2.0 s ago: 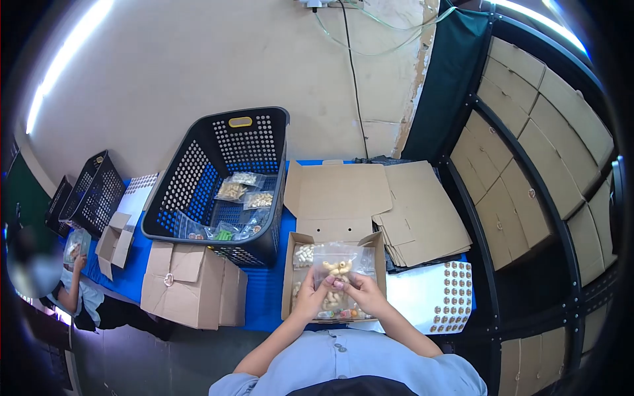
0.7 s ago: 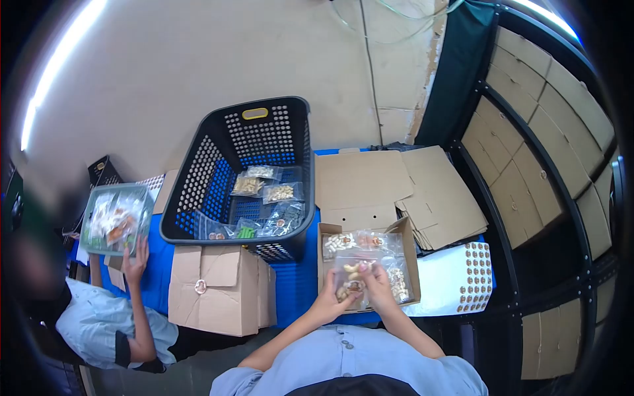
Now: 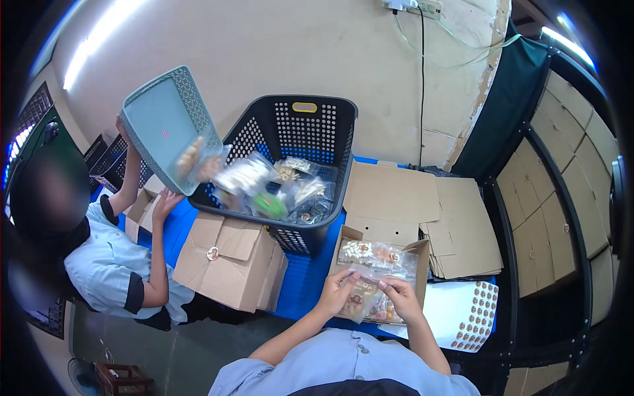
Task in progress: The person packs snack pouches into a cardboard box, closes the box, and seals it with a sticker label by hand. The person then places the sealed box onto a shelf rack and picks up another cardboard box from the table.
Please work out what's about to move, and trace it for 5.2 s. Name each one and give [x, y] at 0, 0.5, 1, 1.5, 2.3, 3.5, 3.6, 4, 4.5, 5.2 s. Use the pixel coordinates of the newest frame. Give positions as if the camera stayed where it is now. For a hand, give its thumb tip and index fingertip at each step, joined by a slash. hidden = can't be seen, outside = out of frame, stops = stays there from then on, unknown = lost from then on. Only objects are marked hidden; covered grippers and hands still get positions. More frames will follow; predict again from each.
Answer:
clear pouch of pale snacks: [361, 297] [352, 286] [344, 298] [344, 285] [364, 298] [366, 287] [366, 287] [367, 276] [363, 281] [368, 266]
left hand: [358, 275]/[359, 277] [334, 268]/[338, 256] [334, 285]/[343, 283] [341, 289]/[336, 262] [364, 283]/[366, 276] [356, 267]/[368, 266] [354, 267]/[364, 263] [370, 270]/[362, 244] [359, 260]/[364, 260] [366, 270]/[367, 261]
right hand: [380, 284]/[373, 281] [377, 275]/[370, 265] [342, 281]/[341, 269] [349, 279]/[341, 264] [369, 281]/[367, 276] [377, 266]/[374, 264] [380, 264]/[376, 263] [370, 269]/[367, 258] [374, 265]/[371, 262] [375, 266]/[371, 259]

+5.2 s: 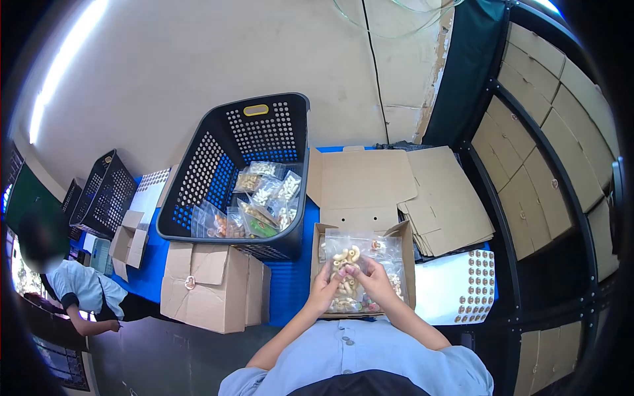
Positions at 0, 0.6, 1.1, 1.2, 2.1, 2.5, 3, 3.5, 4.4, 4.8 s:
clear pouch of pale snacks: [346, 263] [359, 273] [362, 297] [372, 271] [356, 255] [356, 255] [356, 255] [356, 255] hidden hidden
flat cardboard box with hinged lid: [363, 260] [363, 260] [363, 260] [363, 260] [362, 260] [360, 254] [367, 254] [382, 254] [379, 268] [360, 262]
left hand: [343, 270]/[344, 260] [356, 285]/[352, 267] [346, 283]/[351, 281] [345, 276]/[350, 263] [310, 227]/[318, 225] [314, 220]/[319, 218] [333, 210]/[332, 213] [336, 232]/[336, 218] [318, 243]/[331, 239] [309, 261]/[318, 257]
right hand: [350, 266]/[346, 258] [375, 252]/[370, 252] [377, 277]/[371, 274] [392, 260]/[387, 257] [407, 220]/[402, 221] [399, 200]/[387, 208] [411, 215]/[408, 218] [430, 236]/[435, 230] [436, 276]/[436, 270] [403, 266]/[398, 259]

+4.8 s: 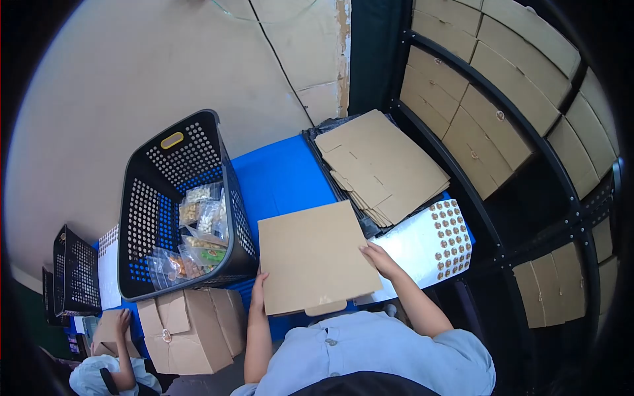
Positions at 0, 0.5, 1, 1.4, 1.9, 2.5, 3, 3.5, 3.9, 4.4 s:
flat cardboard box with hinged lid: [316, 258] [302, 241] [303, 240] stops
left hand: [266, 274]/[275, 266] [265, 261]/[256, 248] [267, 272]/[260, 261] [268, 271]/[260, 261] [269, 270]/[259, 260] [271, 270]/[259, 260] stops
right hand: [361, 247]/[355, 241] [341, 234]/[346, 208] [325, 284]/[305, 261] [325, 281]/[306, 262] [323, 283]/[307, 265] [318, 287]/[306, 268] [395, 253]/[399, 243] [436, 259]/[437, 257] [438, 258]/[437, 258] [444, 256]/[445, 256]

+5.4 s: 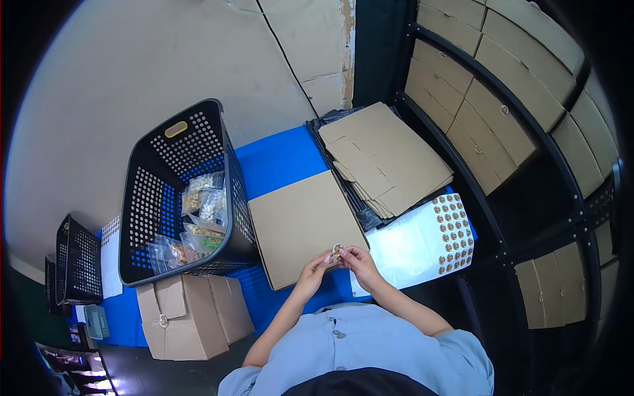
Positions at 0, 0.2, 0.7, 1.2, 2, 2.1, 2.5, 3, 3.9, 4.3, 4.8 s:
round sticker label: [338, 250] [339, 249] [319, 270] stops
left hand: [327, 259]/[333, 251] [311, 254]/[297, 234] [314, 259]/[306, 241] [322, 267]/[308, 241] [320, 273]/[313, 243] [320, 274]/[316, 245] stops
right hand: [344, 251]/[338, 253] [345, 252]/[340, 256] [325, 272]/[323, 278] [325, 275]/[325, 280] [319, 271]/[330, 288] [318, 270]/[329, 287] [325, 267]/[324, 282] [319, 270]/[323, 281] [328, 261]/[323, 276] [318, 264]/[323, 281] [323, 260]/[319, 275]

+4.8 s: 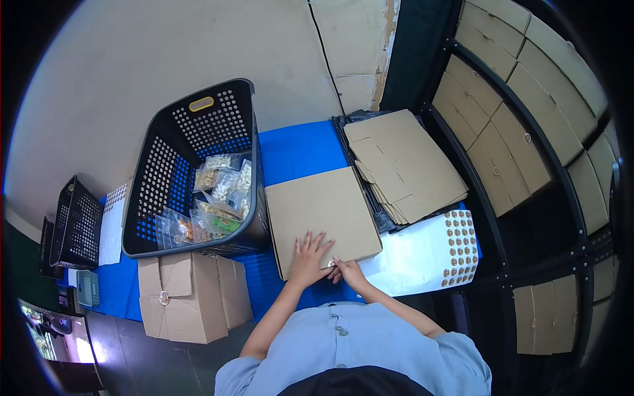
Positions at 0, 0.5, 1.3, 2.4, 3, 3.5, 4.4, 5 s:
flat cardboard box with hinged lid: [322, 223] [321, 222] [321, 222] [469, 173] [521, 218] [523, 295] outside [528, 394]
round sticker label: [332, 263] [333, 263] [333, 263] [452, 243] [504, 282] [486, 348] outside outside
left hand: [332, 268]/[333, 240] [331, 268]/[333, 241] [304, 262]/[295, 240] [377, 229]/[372, 203] [469, 261]/[452, 223] [458, 316]/[457, 277] outside/[510, 392] [516, 383]/[522, 370]
right hand: [335, 257]/[329, 271] [333, 261]/[331, 283] [390, 252]/[388, 263] [512, 265]/[510, 237] [530, 285]/[528, 265] [509, 360]/[518, 341] outside outside

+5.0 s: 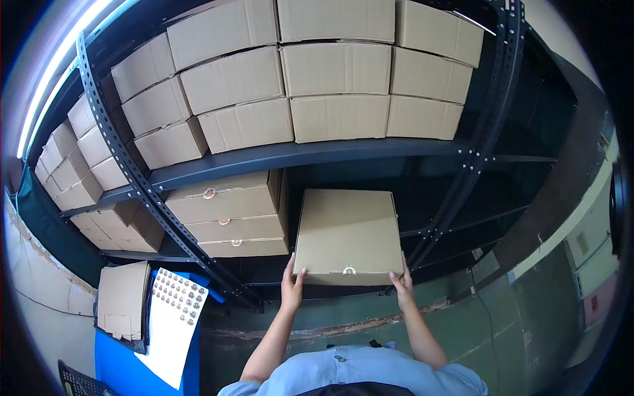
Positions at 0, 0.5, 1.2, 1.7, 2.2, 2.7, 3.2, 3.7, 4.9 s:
flat cardboard box with hinged lid: [349, 237] [332, 212] [330, 209] [329, 209] [331, 209] [332, 212] [332, 212] [332, 212] hidden
round sticker label: [349, 270] [337, 240] [335, 233] [335, 234] [335, 234] [335, 234] [335, 234] hidden hidden
left hand: [306, 270]/[295, 257] [295, 242]/[285, 250] [293, 235]/[286, 249] [292, 234]/[292, 248] [290, 234]/[306, 247] [277, 291]/[292, 291] outside/[213, 394] unknown
right hand: [390, 273]/[402, 253] [376, 235]/[385, 220] [374, 229]/[379, 215] [372, 229]/[378, 214] [374, 230]/[379, 214] [375, 237]/[389, 221] [268, 344]/[271, 322] outside outside

